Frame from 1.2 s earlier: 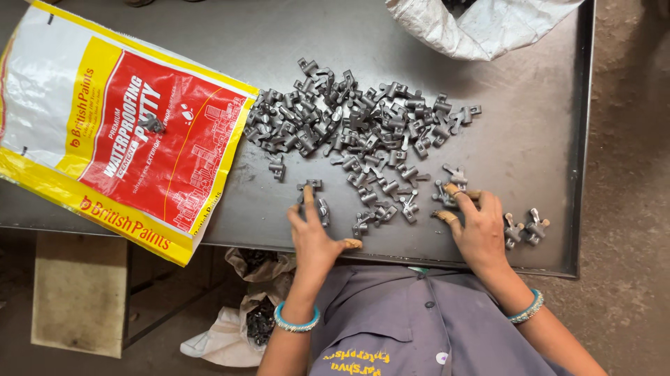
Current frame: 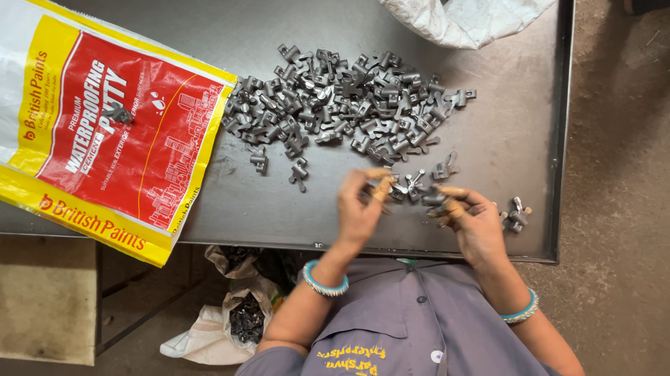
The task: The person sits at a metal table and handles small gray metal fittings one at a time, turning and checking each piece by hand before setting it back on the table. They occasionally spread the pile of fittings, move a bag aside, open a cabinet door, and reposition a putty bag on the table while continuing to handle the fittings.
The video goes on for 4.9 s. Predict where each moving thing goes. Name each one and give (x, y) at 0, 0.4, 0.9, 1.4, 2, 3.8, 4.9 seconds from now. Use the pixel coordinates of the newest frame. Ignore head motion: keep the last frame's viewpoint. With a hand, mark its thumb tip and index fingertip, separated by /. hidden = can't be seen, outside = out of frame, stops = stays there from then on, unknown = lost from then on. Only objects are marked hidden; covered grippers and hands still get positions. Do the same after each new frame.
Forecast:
handful of gray metal fittings: (374, 194) (359, 201) (401, 208) (372, 205) (373, 207) hidden hidden
gray metal fitting: (445, 168) (441, 175) (443, 197) hidden hidden hidden hidden
gray metal fitting: hidden hidden hidden hidden (438, 185) (496, 221) (496, 221)
left hand: (384, 182)/(384, 168) (346, 175)/(369, 186) (394, 179)/(421, 182) (367, 185)/(385, 178) (378, 201)/(384, 188) unknown
right hand: (447, 201)/(440, 191) (445, 184)/(440, 166) (454, 192)/(452, 178) (419, 149)/(420, 135) (457, 191)/(452, 174) (425, 210)/(436, 198) (400, 186)/(413, 163)

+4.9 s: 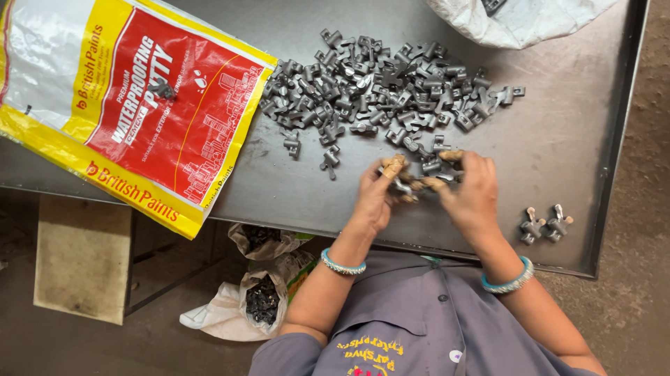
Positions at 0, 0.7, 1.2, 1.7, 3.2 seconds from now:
handful of gray metal fittings: (401, 186) (392, 174) (410, 204) (391, 179) (402, 179)
gray metal fitting: hidden (447, 191) (446, 191) (469, 193) hidden
left hand: (397, 163)/(405, 160) (404, 175)/(402, 146) (404, 179)/(418, 181) (395, 170)/(402, 157) (417, 174)/(419, 154)
right hand: (432, 182)/(449, 160) (495, 185)/(488, 179) (451, 196)/(459, 183) (480, 196)/(486, 187) (436, 205)/(460, 182)

